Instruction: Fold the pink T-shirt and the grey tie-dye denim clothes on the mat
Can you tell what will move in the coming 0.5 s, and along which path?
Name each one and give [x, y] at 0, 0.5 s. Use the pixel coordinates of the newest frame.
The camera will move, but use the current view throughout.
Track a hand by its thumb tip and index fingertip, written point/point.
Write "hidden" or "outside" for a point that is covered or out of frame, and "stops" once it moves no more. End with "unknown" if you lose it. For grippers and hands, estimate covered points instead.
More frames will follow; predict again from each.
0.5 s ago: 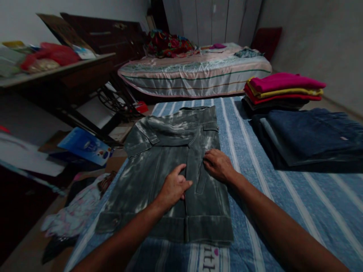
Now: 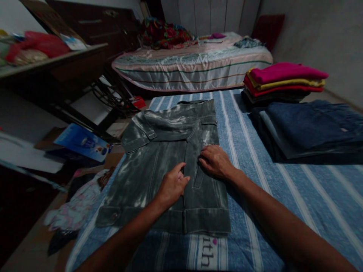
right hand: [200, 159]/[202, 160] [193, 169]/[195, 167]

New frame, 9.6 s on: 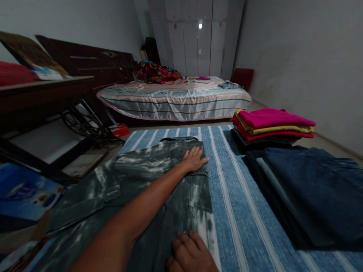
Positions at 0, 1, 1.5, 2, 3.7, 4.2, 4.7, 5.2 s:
grey tie-dye denim jacket: [156, 208] [142, 227] [133, 250] [128, 264] [132, 223] [143, 215] [146, 213] [148, 216]
left hand: [208, 159]/[202, 152] [213, 178]/[201, 165] [211, 205]/[205, 185] outside/[181, 254] unknown
right hand: [163, 270]/[164, 261] outside outside outside/[167, 271] [165, 206]/[158, 202] [154, 213]/[152, 215] [153, 214]/[150, 214] [157, 215]/[150, 218]

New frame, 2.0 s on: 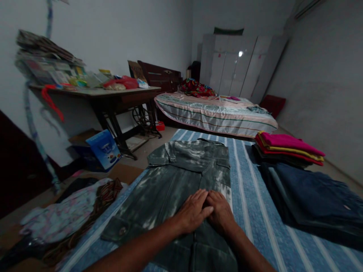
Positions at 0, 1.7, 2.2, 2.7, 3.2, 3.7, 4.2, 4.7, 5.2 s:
grey tie-dye denim jacket: [184, 186] [180, 175] [186, 173] [187, 174] stops
right hand: [206, 205]/[201, 198] [200, 173]/[195, 171] [193, 175]/[190, 175] stops

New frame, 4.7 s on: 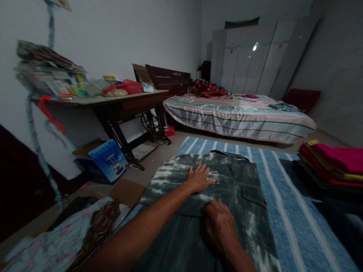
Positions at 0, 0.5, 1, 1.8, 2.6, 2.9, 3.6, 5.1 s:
left hand: [215, 180]/[210, 170] [218, 189]/[219, 178] [232, 185]/[229, 173] [235, 187]/[230, 175] [210, 204]/[207, 183] [200, 207]/[197, 185] [196, 193]/[192, 179] [213, 180]/[208, 169]
right hand: [211, 216]/[204, 218] [211, 216]/[204, 216] [211, 216]/[205, 217] [213, 217]/[204, 215] [204, 216]/[205, 223] [204, 214]/[206, 224] [205, 211]/[206, 221] [205, 210]/[206, 219]

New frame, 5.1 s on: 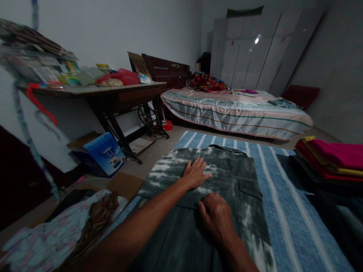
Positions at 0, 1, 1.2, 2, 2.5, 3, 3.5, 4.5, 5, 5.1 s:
grey tie-dye denim jacket: [197, 207] [197, 208] [198, 208] [198, 207] [199, 208] [198, 209] [198, 210] [197, 212] [195, 214] [195, 216]
left hand: [210, 174]/[206, 163] [231, 176]/[225, 165] [235, 178]/[228, 165] [229, 178]/[224, 166] [218, 174]/[213, 163] [199, 171]/[194, 163] [195, 168]/[190, 162] [189, 187]/[182, 173] [188, 189]/[182, 174] unknown

